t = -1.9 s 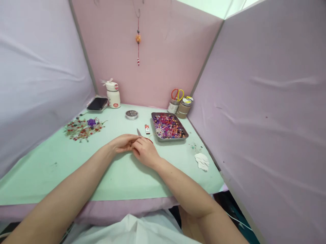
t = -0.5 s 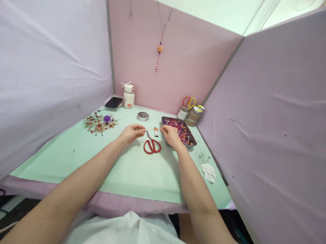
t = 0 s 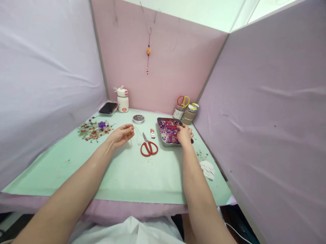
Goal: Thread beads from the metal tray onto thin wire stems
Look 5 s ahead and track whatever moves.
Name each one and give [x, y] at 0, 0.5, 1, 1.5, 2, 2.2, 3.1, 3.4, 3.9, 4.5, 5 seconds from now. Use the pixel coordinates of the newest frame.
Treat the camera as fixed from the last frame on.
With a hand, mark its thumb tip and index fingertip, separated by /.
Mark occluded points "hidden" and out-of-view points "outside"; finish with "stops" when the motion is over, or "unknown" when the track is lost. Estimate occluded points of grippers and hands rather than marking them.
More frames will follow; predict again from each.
thin gold beading wire: [137, 134] [140, 135] [143, 128] [140, 125] [137, 126] [138, 131] [149, 138] [146, 134] [146, 138] [145, 138] [146, 134]
left hand: [134, 129]/[132, 125] [138, 132]/[137, 129] [136, 129]/[134, 127] [126, 123]/[124, 121] [123, 122]/[121, 120] [126, 125]/[125, 123] [151, 141]/[152, 141] [145, 133]/[145, 133] [148, 140]/[148, 138] [148, 141]/[149, 141] [143, 133]/[143, 136]
right hand: [180, 130]/[177, 128] [143, 137]/[140, 129] [156, 128]/[153, 131] [157, 128]/[156, 130] [155, 129]/[154, 131] [154, 130]/[153, 130] [149, 134]/[147, 134] [149, 134]/[148, 134] [147, 135]/[145, 135] [147, 136]/[145, 136] [153, 129]/[153, 129]

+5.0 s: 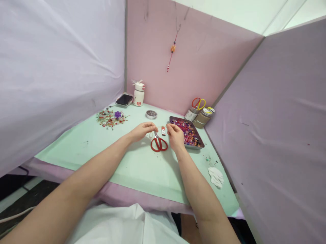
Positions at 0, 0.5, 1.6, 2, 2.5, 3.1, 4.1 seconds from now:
thin gold beading wire: [159, 129] [158, 123] [152, 134] [153, 133] [157, 132] [157, 132] [155, 133]
left hand: [157, 128]/[156, 131] [149, 124]/[146, 127] [155, 132]/[151, 134] [156, 132]/[152, 134] [157, 129]/[160, 125] [157, 130]/[156, 131] [157, 132]/[155, 134]
right hand: [167, 125]/[167, 126] [185, 121]/[185, 122] [164, 128]/[163, 124] [159, 131]/[159, 136] [161, 130]/[162, 135] [159, 131]/[160, 136] [159, 132]/[158, 133]

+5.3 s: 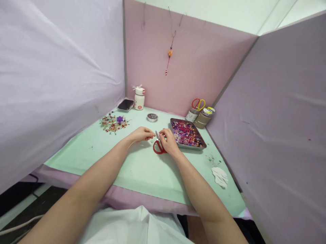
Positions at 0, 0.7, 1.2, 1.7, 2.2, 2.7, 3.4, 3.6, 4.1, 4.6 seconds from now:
left hand: [156, 135]/[155, 137] [157, 135]/[155, 137] [158, 134]/[158, 136] [158, 134]/[158, 135] [160, 136]/[160, 137] [160, 133]/[159, 135] [158, 130]/[158, 131] [158, 130]/[156, 132] [158, 133]/[157, 135] [157, 132]/[155, 134]
right hand: [160, 135]/[159, 135] [158, 135]/[156, 136] [160, 134]/[159, 134] [158, 134]/[160, 136] [159, 136]/[159, 138] [161, 133]/[160, 134] [163, 133]/[161, 133] [163, 134]/[160, 131] [156, 138]/[151, 138] [146, 146]/[143, 148]

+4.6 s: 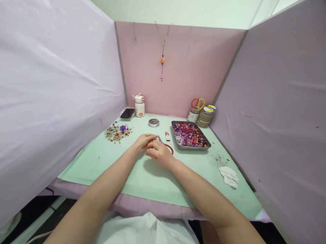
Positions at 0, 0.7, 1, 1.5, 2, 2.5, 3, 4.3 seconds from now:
thin gold beading wire: [152, 143] [150, 146] [149, 152] [148, 151] [150, 150] [150, 150] [150, 150] [152, 152]
left hand: [158, 136]/[157, 139] [156, 133]/[154, 137] [154, 133]/[154, 135] [153, 133]/[153, 134] [155, 133]/[156, 134] [156, 134]/[156, 135] [158, 136]/[159, 137] [164, 146]/[164, 147]
right hand: [149, 151]/[146, 154] [141, 160]/[138, 159] [156, 141]/[155, 144] [154, 142]/[154, 147] [158, 140]/[158, 145] [157, 141]/[157, 145] [158, 140]/[158, 143] [182, 125]/[183, 126]

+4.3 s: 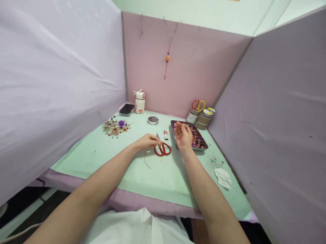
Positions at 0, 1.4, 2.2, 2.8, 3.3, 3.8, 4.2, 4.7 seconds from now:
thin gold beading wire: [151, 149] [151, 156] [156, 144] [156, 142] [157, 141] [159, 136] [159, 139] [158, 140]
left hand: [162, 144]/[162, 145] [161, 134]/[161, 134] [159, 132]/[160, 132] [159, 135]/[160, 134] [161, 135]/[161, 135] [159, 134]/[159, 134] [161, 136]/[160, 137] [159, 135]/[157, 138]
right hand: [183, 124]/[183, 126] [164, 131]/[162, 134] [161, 135]/[162, 133] [162, 135]/[161, 133] [161, 135]/[161, 137] [168, 132]/[168, 133] [164, 134]/[164, 132] [159, 136]/[161, 138]

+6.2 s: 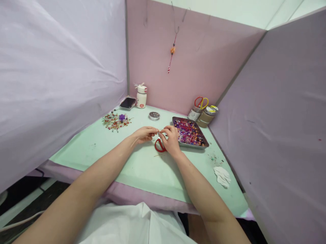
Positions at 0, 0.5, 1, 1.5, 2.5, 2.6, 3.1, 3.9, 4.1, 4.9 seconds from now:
left hand: [160, 131]/[157, 132] [159, 132]/[159, 133] [160, 131]/[160, 133] [161, 133]/[161, 133] [161, 131]/[160, 132] [161, 131]/[160, 132] [158, 128]/[158, 128] [159, 126]/[158, 126] [160, 127]/[159, 128] [158, 123]/[156, 125]
right hand: [160, 133]/[160, 133] [162, 132]/[160, 133] [161, 132]/[161, 135] [160, 133]/[161, 136] [161, 132]/[161, 133] [162, 132]/[162, 133] [164, 131]/[164, 133] [167, 134]/[162, 132] [161, 133]/[160, 132] [186, 126]/[187, 124]

